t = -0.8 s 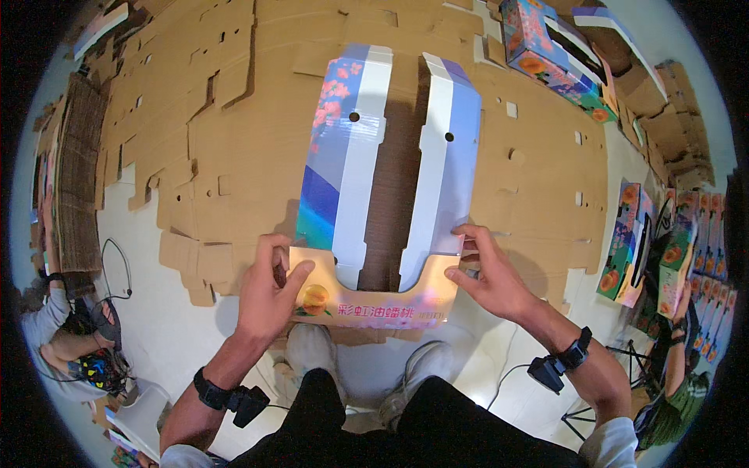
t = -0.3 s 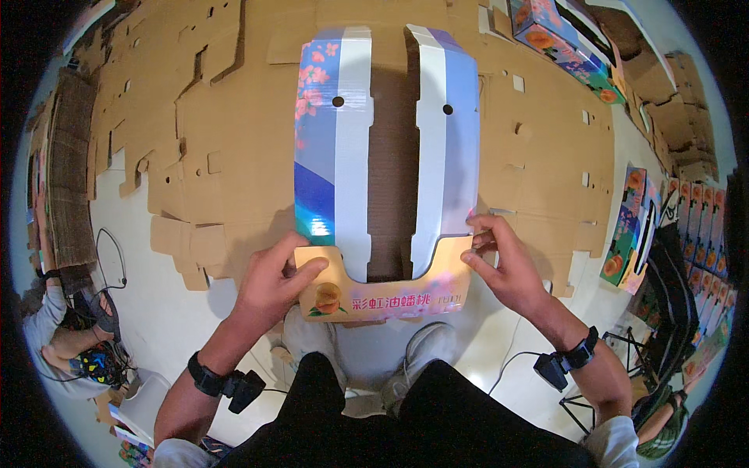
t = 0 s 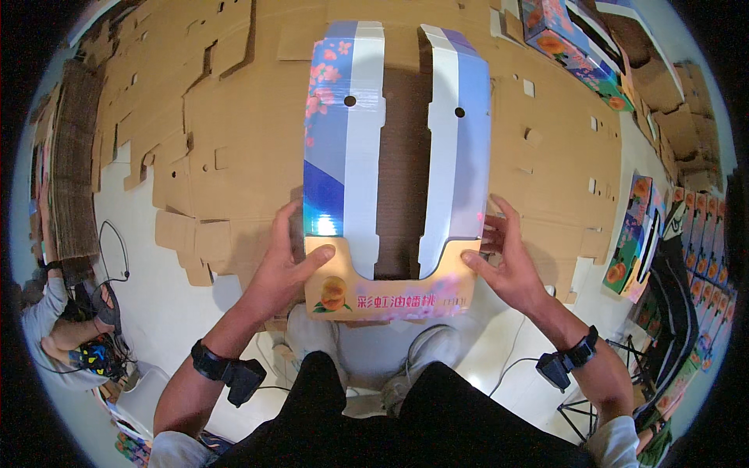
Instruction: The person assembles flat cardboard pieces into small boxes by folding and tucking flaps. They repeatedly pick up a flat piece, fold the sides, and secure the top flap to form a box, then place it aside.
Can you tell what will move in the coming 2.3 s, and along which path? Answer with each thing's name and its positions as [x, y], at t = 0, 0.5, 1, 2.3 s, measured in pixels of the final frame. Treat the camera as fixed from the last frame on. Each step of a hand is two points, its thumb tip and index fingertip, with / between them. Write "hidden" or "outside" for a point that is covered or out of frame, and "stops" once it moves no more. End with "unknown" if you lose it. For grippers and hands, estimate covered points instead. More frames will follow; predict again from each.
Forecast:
blue printed cardboard fruit box: [398, 178] [404, 244] [389, 286] [396, 255]
left hand: [331, 245]/[303, 201] [292, 208]/[274, 153] [386, 193]/[374, 153] [313, 94]/[321, 80]
right hand: [463, 255]/[483, 206] [491, 260]/[503, 220] [430, 195]/[445, 183] [489, 131]/[480, 123]

